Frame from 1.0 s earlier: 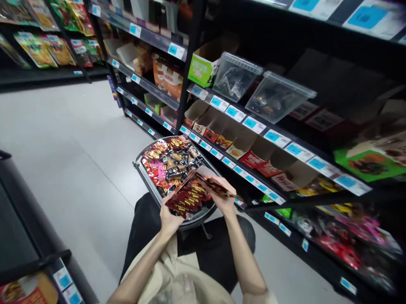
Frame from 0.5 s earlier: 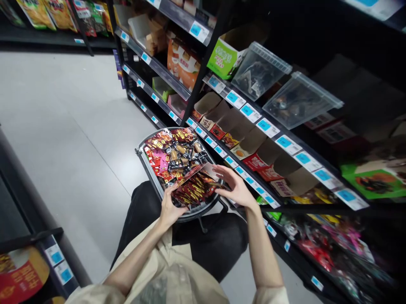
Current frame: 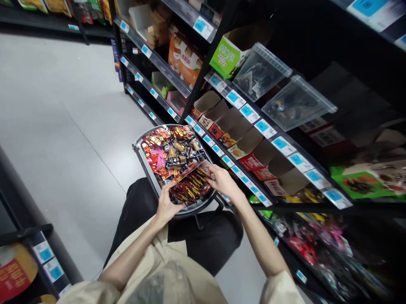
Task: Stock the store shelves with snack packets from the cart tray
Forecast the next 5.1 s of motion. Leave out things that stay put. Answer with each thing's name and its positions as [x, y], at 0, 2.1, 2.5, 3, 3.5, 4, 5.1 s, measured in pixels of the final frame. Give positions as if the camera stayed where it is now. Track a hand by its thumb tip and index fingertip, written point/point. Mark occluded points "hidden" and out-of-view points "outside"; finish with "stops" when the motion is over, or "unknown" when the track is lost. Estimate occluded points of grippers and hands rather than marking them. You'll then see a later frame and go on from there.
dark red snack display box: [192, 187] [191, 185] [190, 185] [194, 183] [208, 174] [380, 135] [337, 147]
bunch of red-orange snack packets: hidden hidden hidden hidden [209, 185] [209, 185] [203, 175]
left hand: [183, 199]/[175, 184] [183, 198]/[175, 181] [183, 198]/[176, 181] [184, 197]/[174, 181] [204, 192]/[189, 172] [356, 163]/[333, 132] [166, 211]/[173, 207]
right hand: [206, 179]/[205, 176] [193, 161]/[194, 167] [195, 183]/[196, 160] [212, 169]/[210, 157] [243, 178]/[240, 177] [239, 178]/[236, 177] [203, 182]/[207, 171]

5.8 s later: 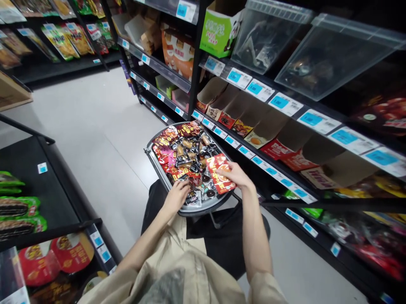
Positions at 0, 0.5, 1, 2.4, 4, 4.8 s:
bunch of red-orange snack packets: [219, 173] [212, 170] [215, 168] [204, 165] [203, 164] [202, 167]
left hand: [188, 190]/[192, 188] [191, 176]/[195, 171] [187, 170]/[188, 172] [192, 153]/[195, 150] [198, 161]/[193, 157] [193, 165]/[189, 161]
right hand: [215, 172]/[215, 166] [208, 167]/[208, 165] [211, 164]/[211, 161] [207, 163]/[207, 159] [200, 162]/[196, 159] [198, 165]/[206, 153]

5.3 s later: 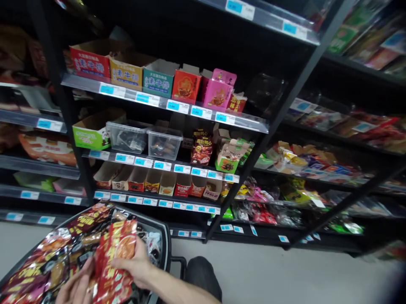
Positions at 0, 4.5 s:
bunch of red-orange snack packets: [117, 260] [248, 94]
right hand: [110, 271]/[125, 237] [254, 85]/[256, 80]

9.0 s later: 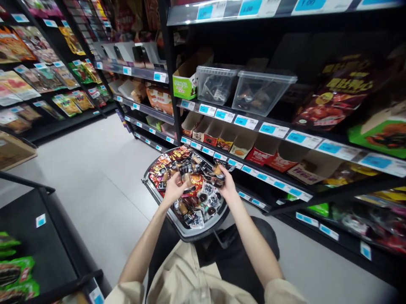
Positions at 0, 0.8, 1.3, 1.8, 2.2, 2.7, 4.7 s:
black and brown snack packet: [218, 173] [213, 177] [217, 172] [230, 176] [210, 177] [214, 180] hidden
black and brown snack packet: [186, 177] [167, 183] [184, 186] [190, 182] [195, 179] [197, 181] [187, 206]
left hand: [188, 182]/[187, 176] [164, 172]/[171, 175] [185, 175]/[189, 178] unknown
right hand: [219, 165]/[219, 167] [214, 168]/[214, 168] [214, 170]/[214, 170] [230, 168]/[227, 167] [201, 183]/[205, 174] [210, 176]/[205, 179] [267, 76]/[274, 61]

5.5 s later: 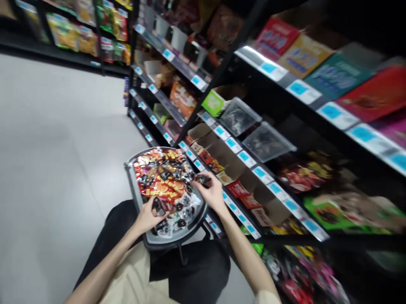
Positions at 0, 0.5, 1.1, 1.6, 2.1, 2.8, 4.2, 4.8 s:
black and brown snack packet: [158, 207] [162, 206] [161, 204] [253, 139] hidden hidden hidden hidden
clear packet with dark round snack: hidden hidden hidden hidden hidden [182, 206] [215, 188] [199, 192]
clear packet with dark round snack: hidden hidden hidden hidden hidden hidden [190, 198] [175, 182]
left hand: [168, 211]/[162, 200] [168, 213]/[162, 199] [170, 214]/[164, 196] [165, 205]/[167, 204] [165, 205]/[167, 205] [164, 203]/[165, 203] [188, 200]/[195, 194] [177, 185]/[177, 177]
right hand: [196, 181]/[199, 176] [285, 127]/[290, 124] [159, 207]/[160, 205] [263, 155]/[259, 147] [269, 141]/[268, 137] [181, 211]/[178, 200] [220, 181]/[216, 182] [199, 183]/[197, 180]

